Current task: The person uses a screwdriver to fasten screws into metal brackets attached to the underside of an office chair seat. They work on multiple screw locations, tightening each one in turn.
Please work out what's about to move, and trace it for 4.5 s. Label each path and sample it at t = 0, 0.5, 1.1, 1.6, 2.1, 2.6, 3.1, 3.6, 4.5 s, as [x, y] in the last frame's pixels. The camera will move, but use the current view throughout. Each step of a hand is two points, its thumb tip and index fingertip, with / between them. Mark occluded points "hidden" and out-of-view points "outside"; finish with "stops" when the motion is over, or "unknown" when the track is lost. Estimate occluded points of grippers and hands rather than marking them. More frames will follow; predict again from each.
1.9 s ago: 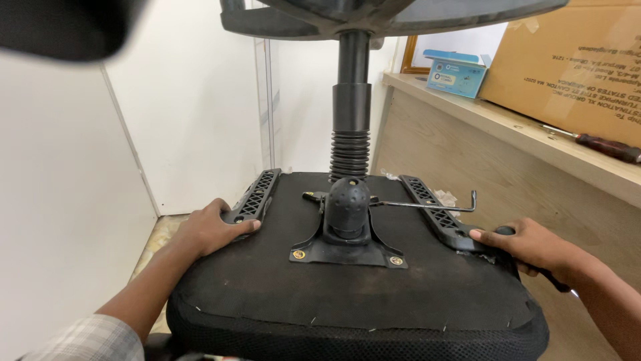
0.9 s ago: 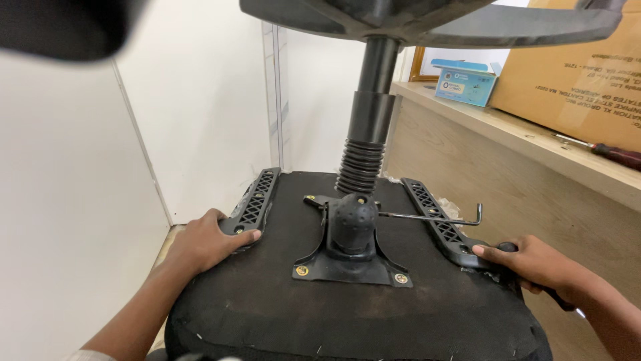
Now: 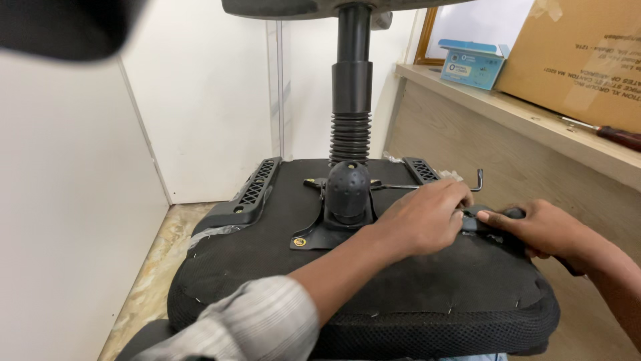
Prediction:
black-handled screwdriver: [567, 265] [526, 162] [471, 151] [467, 151] [470, 149] [461, 146] [460, 147] [465, 145] [467, 155]
left hand: [459, 213]/[462, 203] [453, 236]/[454, 213] [453, 211]/[444, 209] [449, 219]/[440, 203] [447, 221]/[443, 208] [447, 209]/[439, 209] [448, 209]/[442, 207] [469, 162]/[461, 160] [485, 134]/[477, 131]
right hand: [482, 220]/[502, 235] [553, 115]/[572, 103] [482, 109]/[491, 87] [479, 116]/[480, 86] [471, 119]/[495, 91] [450, 124]/[477, 87] [446, 124]/[470, 85] [465, 115]/[480, 90] [475, 103]/[483, 90]

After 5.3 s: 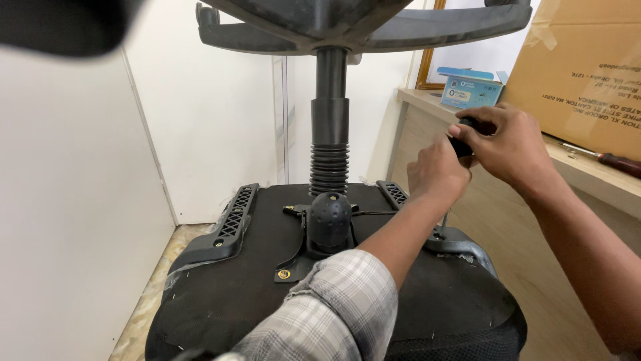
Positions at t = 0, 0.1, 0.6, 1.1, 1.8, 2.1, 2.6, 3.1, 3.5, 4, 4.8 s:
black-handled screwdriver: [461, 150] [460, 150] [463, 147] [460, 152] [455, 160] [457, 157] [458, 157] [452, 165] [452, 159] [458, 158] [456, 167]
left hand: [474, 165]/[451, 152] [480, 159]/[460, 149] [469, 163]/[454, 155] [472, 164]/[446, 153] [469, 168]/[458, 163] [474, 167]/[458, 156] [471, 171]/[453, 161] [470, 183]/[445, 168] [472, 174]/[446, 159] [463, 169]/[450, 156] [425, 222]/[434, 219]
right hand: [451, 129]/[465, 113] [453, 129]/[462, 113] [459, 128]/[471, 111] [451, 132]/[467, 118] [462, 130]/[462, 116] [458, 128]/[466, 109] [462, 127]/[471, 110] [451, 137]/[459, 119] [454, 133]/[461, 118] [461, 139]/[470, 112] [467, 139]/[469, 112]

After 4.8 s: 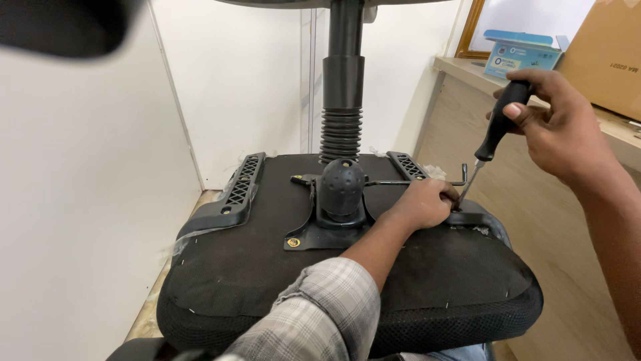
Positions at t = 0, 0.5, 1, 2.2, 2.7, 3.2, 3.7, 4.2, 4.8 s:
left hand: [448, 200]/[458, 197] [463, 195]/[455, 180] [517, 144]/[493, 132] [468, 199]/[467, 193] [463, 201]/[465, 199] [465, 195]/[467, 178] [518, 163]/[495, 146] [516, 145]/[496, 126] [480, 190]/[475, 181]
right hand: [508, 109]/[515, 77] [511, 100]/[516, 77] [507, 100]/[514, 81] [498, 117]/[528, 81] [481, 120]/[521, 85] [501, 101]/[517, 81] [510, 101]/[522, 84] [506, 103]/[516, 80] [515, 101]/[528, 80]

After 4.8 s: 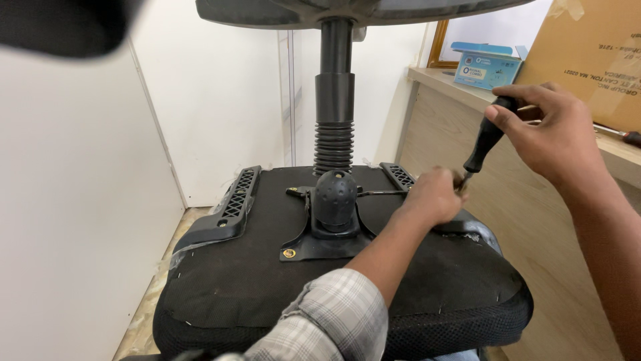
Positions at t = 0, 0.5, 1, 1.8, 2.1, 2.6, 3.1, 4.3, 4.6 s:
black-handled screwdriver: [481, 150] [484, 151] [477, 149] [463, 149] [464, 151] [474, 144] [478, 147] [480, 142] [479, 141]
left hand: [465, 195]/[460, 187] [454, 217]/[447, 207] [454, 216]/[446, 209] [445, 217]/[436, 206] [426, 202]/[434, 196] [482, 150]/[466, 147] [487, 164]/[466, 154] [484, 160]/[475, 151] [485, 155]/[476, 143]
right hand: [490, 111]/[500, 92] [488, 114]/[507, 86] [489, 108]/[511, 90] [471, 98]/[477, 90] [467, 104]/[473, 93] [472, 109]/[483, 87] [485, 108]/[497, 87] [484, 109]/[503, 95] [492, 107]/[501, 88]

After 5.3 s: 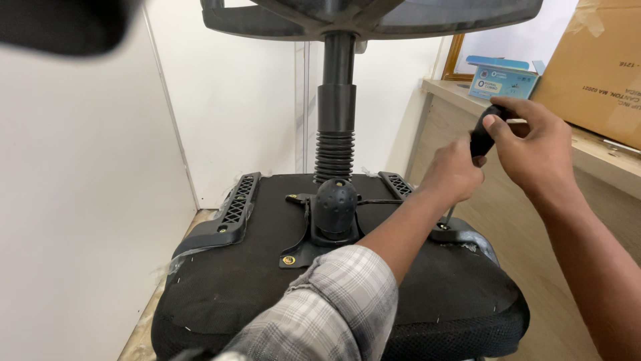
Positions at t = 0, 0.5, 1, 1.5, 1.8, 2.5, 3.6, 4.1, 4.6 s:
black-handled screwdriver: [479, 148] [482, 150] [485, 155] [492, 155] [485, 153] [476, 145] [487, 160] [485, 155] [478, 148]
left hand: [485, 163]/[476, 148] [497, 163]/[478, 152] [499, 171]/[477, 158] [508, 173]/[487, 153] [498, 169]/[479, 152] [482, 156]/[477, 130] [502, 170]/[493, 151] [501, 169]/[490, 155] [493, 161]/[474, 151]
right hand: [488, 120]/[496, 102] [485, 118]/[499, 98] [490, 123]/[502, 106] [499, 123]/[516, 112] [492, 123]/[503, 101] [489, 113]/[493, 95] [503, 122]/[520, 93] [501, 121]/[503, 99] [484, 116]/[492, 100]

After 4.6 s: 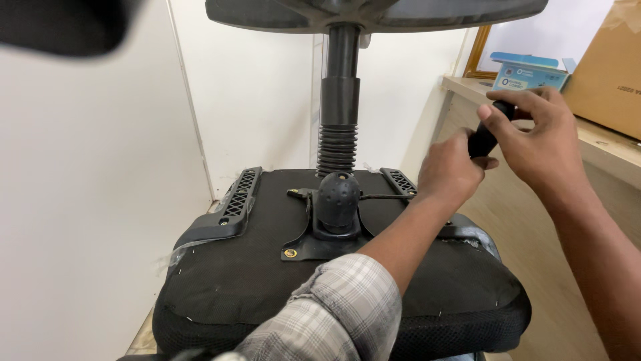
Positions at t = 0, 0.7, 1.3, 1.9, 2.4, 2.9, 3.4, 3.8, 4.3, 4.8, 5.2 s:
black-handled screwdriver: [480, 147] [472, 144] [486, 155] [486, 155] [490, 152] [478, 145] [480, 145] [481, 146] [485, 145] [490, 156] [501, 165]
left hand: [495, 161]/[476, 150] [488, 153]/[467, 137] [505, 168]/[476, 149] [510, 165]/[485, 153] [495, 164]/[488, 149] [482, 160]/[475, 144] [493, 157]/[470, 142] [494, 155]/[471, 139] [492, 154]/[479, 138] [503, 166]/[486, 149] [516, 181]/[493, 166]
right hand: [486, 114]/[496, 98] [484, 118]/[488, 97] [494, 123]/[503, 101] [499, 121]/[508, 101] [507, 119]/[513, 102] [491, 117]/[502, 96] [486, 115]/[493, 100] [485, 114]/[497, 98] [495, 116]/[510, 94] [497, 123]/[512, 99] [498, 125]/[521, 102]

